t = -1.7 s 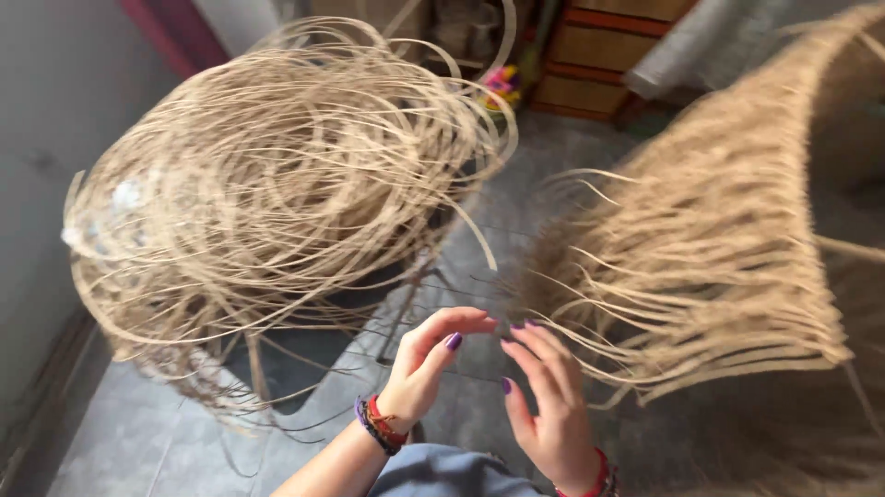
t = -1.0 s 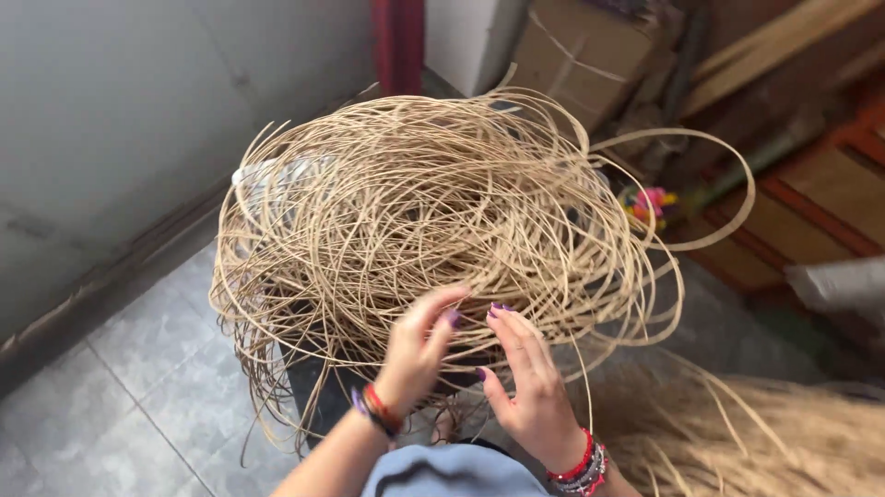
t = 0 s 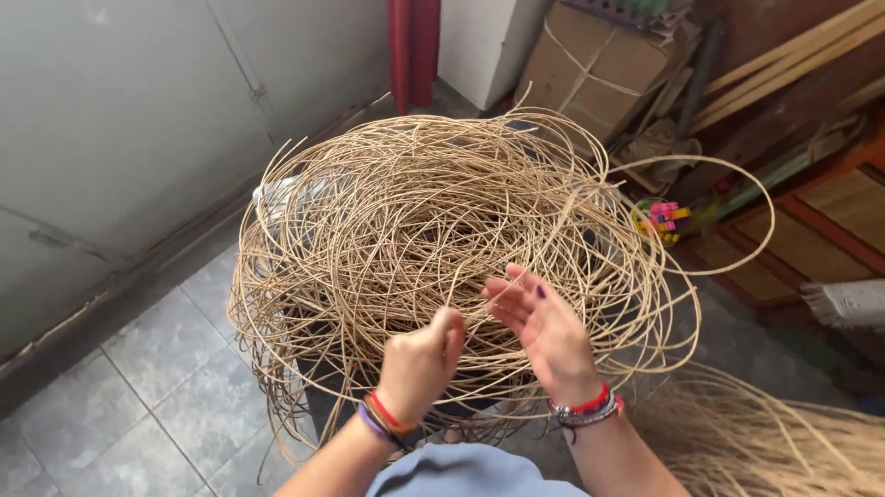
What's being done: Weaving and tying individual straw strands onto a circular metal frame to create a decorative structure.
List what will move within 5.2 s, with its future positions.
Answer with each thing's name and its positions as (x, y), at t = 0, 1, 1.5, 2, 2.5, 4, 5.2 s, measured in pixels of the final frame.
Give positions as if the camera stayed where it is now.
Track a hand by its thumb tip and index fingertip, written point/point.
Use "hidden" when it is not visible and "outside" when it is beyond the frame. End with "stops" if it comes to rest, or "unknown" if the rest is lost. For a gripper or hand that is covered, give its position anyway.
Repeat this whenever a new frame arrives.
long tan straw strand: (477, 302) (562, 451) outside outside outside outside outside
left hand: (458, 324)/(462, 328) (539, 484)/(572, 496) outside (662, 493)/outside outside outside outside
right hand: (534, 291)/(508, 274) (582, 441)/(568, 402) outside outside outside outside outside

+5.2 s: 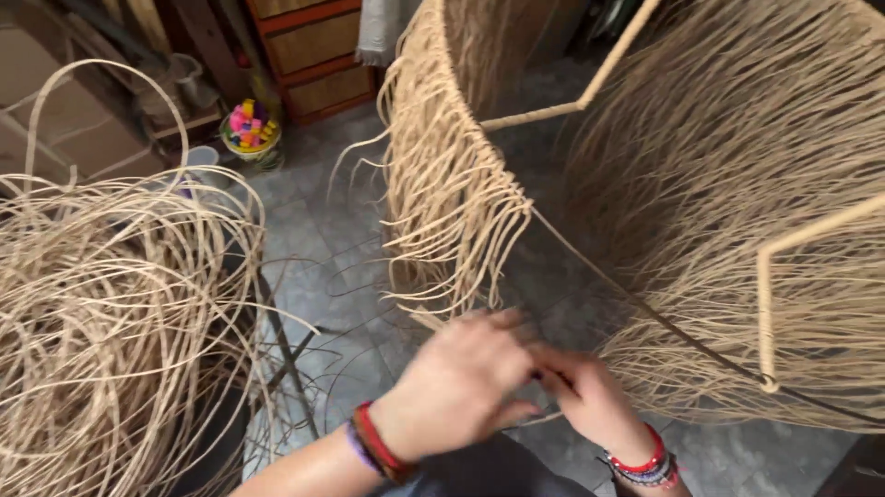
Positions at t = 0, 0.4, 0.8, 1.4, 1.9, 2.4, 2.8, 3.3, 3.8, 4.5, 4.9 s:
long tan straw strand: (536, 367) (549, 324) (540, 386) (563, 406) (558, 392) (563, 382) (566, 352) (637, 255) (648, 318) (646, 336) (638, 357)
left hand: (530, 391)/(528, 355) (423, 287)/(442, 285) (524, 396)/(552, 358) (552, 422)/(572, 388) (551, 410)/(571, 370) (557, 397)/(572, 360) (526, 332)/(525, 334) (558, 339)/(576, 328) (596, 335)/(591, 337) (650, 306)/(658, 283) (510, 259)/(489, 271)
right hand: (539, 370)/(533, 385) (642, 382)/(624, 389) (543, 387)/(546, 402) (569, 412)/(573, 427) (568, 395)/(567, 410) (567, 384)/(569, 396) (606, 384)/(609, 400) (712, 319)/(700, 294) (642, 353)/(678, 326) (643, 370)/(637, 355) (637, 366)/(618, 368)

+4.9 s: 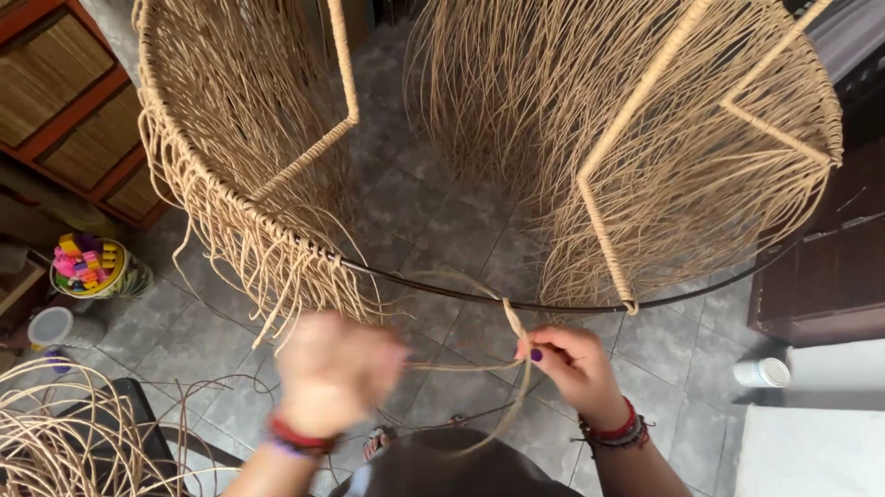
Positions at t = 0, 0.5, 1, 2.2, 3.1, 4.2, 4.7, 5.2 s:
long tan straw strand: (520, 345) (527, 341) (524, 336) (526, 332) (509, 348) (473, 313) (476, 308) (456, 316)
left hand: (349, 329)/(338, 350) (514, 361)/(496, 313) (414, 335)/(416, 340) (381, 350)/(376, 344) (515, 351)/(536, 322) (438, 204)/(431, 266) (442, 185)/(436, 241) (415, 376)/(426, 399)
right hand: (528, 347)/(515, 355) (523, 347)/(520, 360) (527, 344)/(519, 356) (527, 352)/(513, 357) (515, 348)/(502, 357) (477, 342)/(490, 387) (481, 347)/(489, 392) (452, 372)/(426, 347)

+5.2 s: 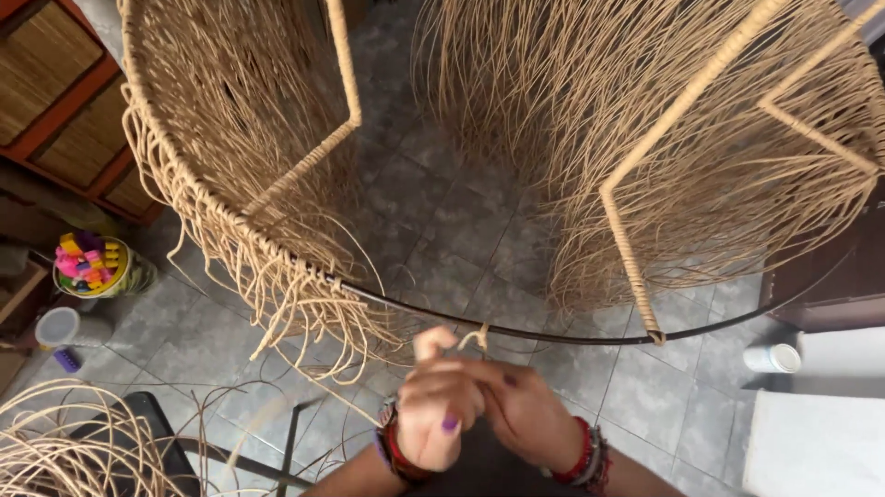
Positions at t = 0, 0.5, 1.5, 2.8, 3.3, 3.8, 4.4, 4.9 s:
long tan straw strand: (481, 338) (471, 347) (434, 313) hidden hidden hidden hidden hidden
left hand: (447, 416)/(454, 431) (417, 382)/(412, 423) (433, 364)/(452, 347) outside outside outside outside outside
right hand: (476, 393)/(448, 365) (499, 336)/(514, 336) (485, 311)/(466, 273) outside outside outside outside outside

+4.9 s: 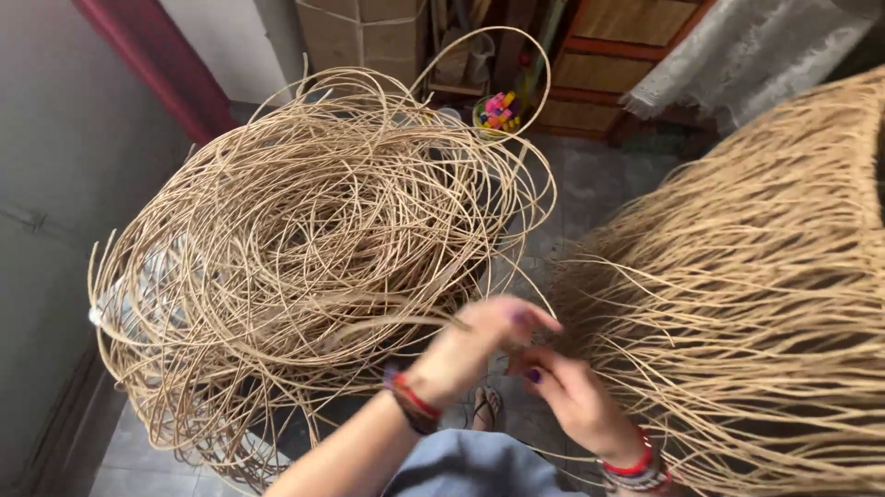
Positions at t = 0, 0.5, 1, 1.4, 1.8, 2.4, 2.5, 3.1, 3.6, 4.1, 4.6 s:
long tan straw strand: (514, 345) (528, 333) (610, 409) outside outside outside outside outside outside outside outside
left hand: (512, 319)/(538, 326) (544, 338)/(555, 371) (595, 332)/(616, 340) (741, 437)/(759, 446) outside outside outside outside outside outside outside
right hand: (537, 370)/(514, 361) (543, 386)/(533, 373) (616, 438)/(591, 445) outside outside outside outside outside outside outside outside

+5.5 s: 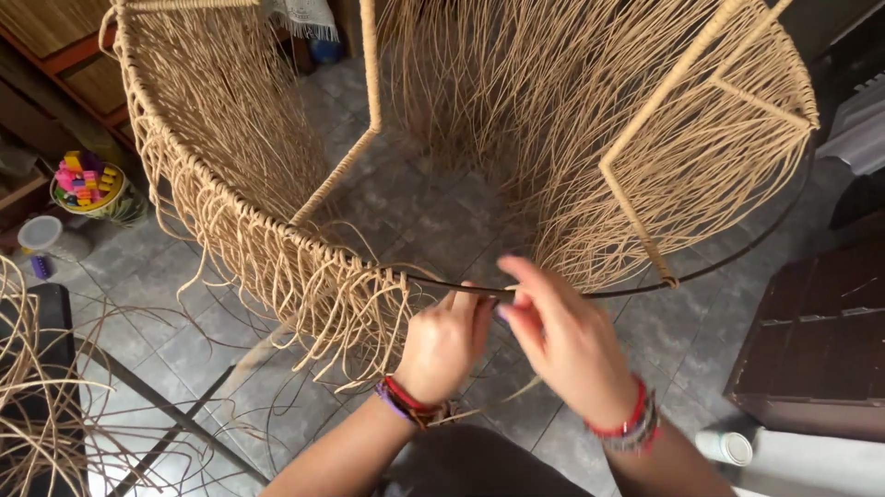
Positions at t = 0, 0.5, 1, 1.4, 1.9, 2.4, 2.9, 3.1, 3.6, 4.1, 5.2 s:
long tan straw strand: (506, 293) (501, 310) (506, 329) (499, 327) (490, 327) (484, 324) (483, 321) (485, 321) (473, 316) (467, 316) (449, 322)
left hand: (490, 305)/(480, 293) (504, 353)/(506, 356) (489, 310)/(490, 277) (491, 376)/(495, 356) (479, 361)/(500, 339) (478, 385)/(474, 409) (489, 364)/(491, 386) (475, 394)/(466, 402) (469, 388)/(454, 403) (474, 355)/(463, 381) (415, 293)/(426, 336)
right hand: (506, 308)/(514, 275) (514, 362)/(512, 353) (526, 343)/(516, 331) (513, 340)/(503, 342) (500, 333)/(487, 319) (497, 329)/(486, 315) (500, 328)/(484, 314) (498, 321)/(482, 310) (487, 326)/(475, 314) (486, 326)/(471, 311) (470, 353)/(460, 331)

